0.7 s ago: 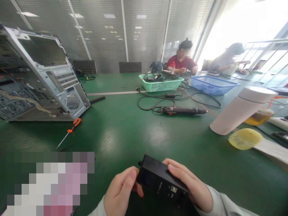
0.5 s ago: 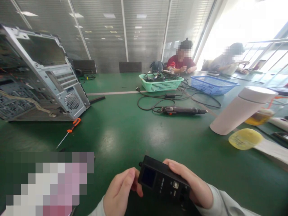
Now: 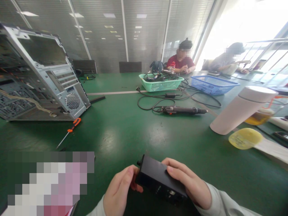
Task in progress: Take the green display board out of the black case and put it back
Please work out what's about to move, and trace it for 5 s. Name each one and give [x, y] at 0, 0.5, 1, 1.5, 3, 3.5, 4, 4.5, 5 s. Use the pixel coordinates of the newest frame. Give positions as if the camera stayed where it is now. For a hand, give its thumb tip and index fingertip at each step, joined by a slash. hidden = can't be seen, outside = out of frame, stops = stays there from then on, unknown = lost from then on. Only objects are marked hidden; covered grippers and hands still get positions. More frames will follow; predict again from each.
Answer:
left hand: [133, 163]/[144, 180] [138, 164]/[145, 179] [140, 164]/[147, 175] [139, 165]/[147, 173] [138, 165]/[147, 174] [137, 166]/[147, 173] [134, 165]/[145, 175] [130, 165]/[142, 166] [141, 180]/[145, 166]
right hand: [165, 166]/[162, 176] [166, 170]/[160, 174] [163, 169]/[160, 174] [163, 169]/[160, 174] [162, 168]/[160, 174] [162, 169]/[160, 173] [162, 166]/[159, 173] [163, 169]/[157, 170] [160, 185]/[158, 162]

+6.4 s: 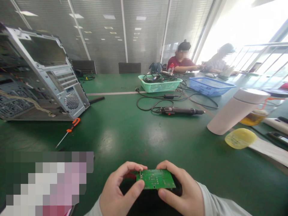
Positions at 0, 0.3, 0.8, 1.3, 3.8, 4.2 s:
black plastic case: [163, 188] [164, 191] [162, 189] [159, 190] hidden [257, 171]
green display circuit board: [156, 179] [156, 184] [146, 177] [133, 170] [132, 166] [135, 171]
left hand: [141, 179]/[143, 173] [144, 190]/[146, 170] [139, 175]/[144, 172] [124, 167]/[128, 163] [128, 156]/[135, 168] [128, 162]/[135, 171]
right hand: [157, 189]/[157, 179] [158, 192]/[157, 183] [159, 197]/[153, 167] [159, 194]/[153, 176] unknown

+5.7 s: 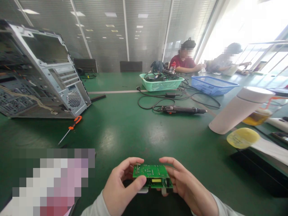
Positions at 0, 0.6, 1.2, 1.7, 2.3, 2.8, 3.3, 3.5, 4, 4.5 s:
green display circuit board: [152, 176] [161, 184] [162, 182] [163, 183] [165, 184] [164, 181] [163, 181] [163, 180] [163, 180] [169, 188]
left hand: [143, 177]/[143, 164] [148, 192]/[152, 168] [145, 186]/[149, 165] [141, 186]/[148, 166] [142, 186]/[148, 168] [140, 185]/[147, 164] [137, 188]/[147, 165] [138, 187]/[147, 164] [139, 187]/[148, 165] [135, 169]/[145, 164]
right hand: [171, 170]/[160, 162] [162, 194]/[158, 176] [161, 191]/[158, 174] [162, 193]/[158, 176] [163, 189]/[159, 175] [162, 189]/[160, 171] [163, 190]/[158, 173] [163, 190]/[158, 172] [162, 190]/[158, 172] [175, 174]/[166, 176]

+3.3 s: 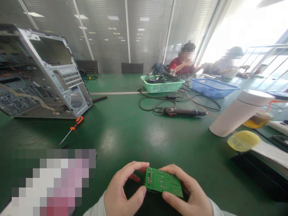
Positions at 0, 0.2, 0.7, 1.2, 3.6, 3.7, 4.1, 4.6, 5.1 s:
black plastic case: [261, 172] [261, 172] [261, 172] [261, 172] hidden [222, 162] [153, 181] [152, 169] [160, 177]
green display circuit board: [164, 182] [164, 182] [164, 182] [170, 190] hidden [226, 156] [151, 177] [149, 177] hidden
left hand: [138, 189]/[148, 166] [139, 188]/[148, 165] [140, 188]/[149, 166] [136, 170]/[146, 165] [138, 171]/[146, 170] [139, 169]/[146, 169] [137, 167]/[144, 162] [133, 172]/[139, 157] [147, 184]/[142, 155]
right hand: [164, 192]/[159, 174] [163, 192]/[159, 173] [163, 192]/[159, 173] [176, 175]/[166, 178] unknown

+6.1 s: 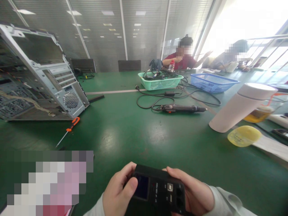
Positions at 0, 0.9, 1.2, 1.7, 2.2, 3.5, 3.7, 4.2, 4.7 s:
black plastic case: [158, 189] [159, 179] [159, 177] [158, 176] [158, 177] [160, 175] [160, 177] [163, 184] [164, 185]
green display circuit board: hidden hidden hidden hidden hidden [156, 173] [156, 175] [155, 177] [154, 179]
right hand: [160, 166]/[153, 191] [164, 162]/[150, 174] [161, 159]/[151, 180] [164, 161]/[151, 182] [160, 158]/[152, 180] [161, 187]/[160, 165] [159, 188]/[159, 165] [161, 189]/[158, 169] [164, 187]/[160, 170]

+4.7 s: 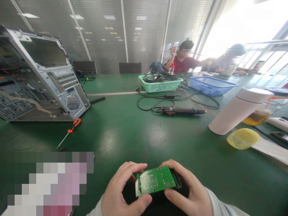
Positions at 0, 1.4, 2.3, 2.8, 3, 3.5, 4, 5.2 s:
green display circuit board: [155, 181] [152, 180] [147, 175] [145, 178] [145, 179] [145, 180] [144, 180] [142, 177]
left hand: [146, 191]/[147, 168] [149, 192]/[148, 173] [139, 174]/[141, 167] [136, 171]/[141, 171] [137, 173]/[145, 172] [138, 173]/[145, 174] [138, 173]/[145, 173] [134, 168]/[143, 170]

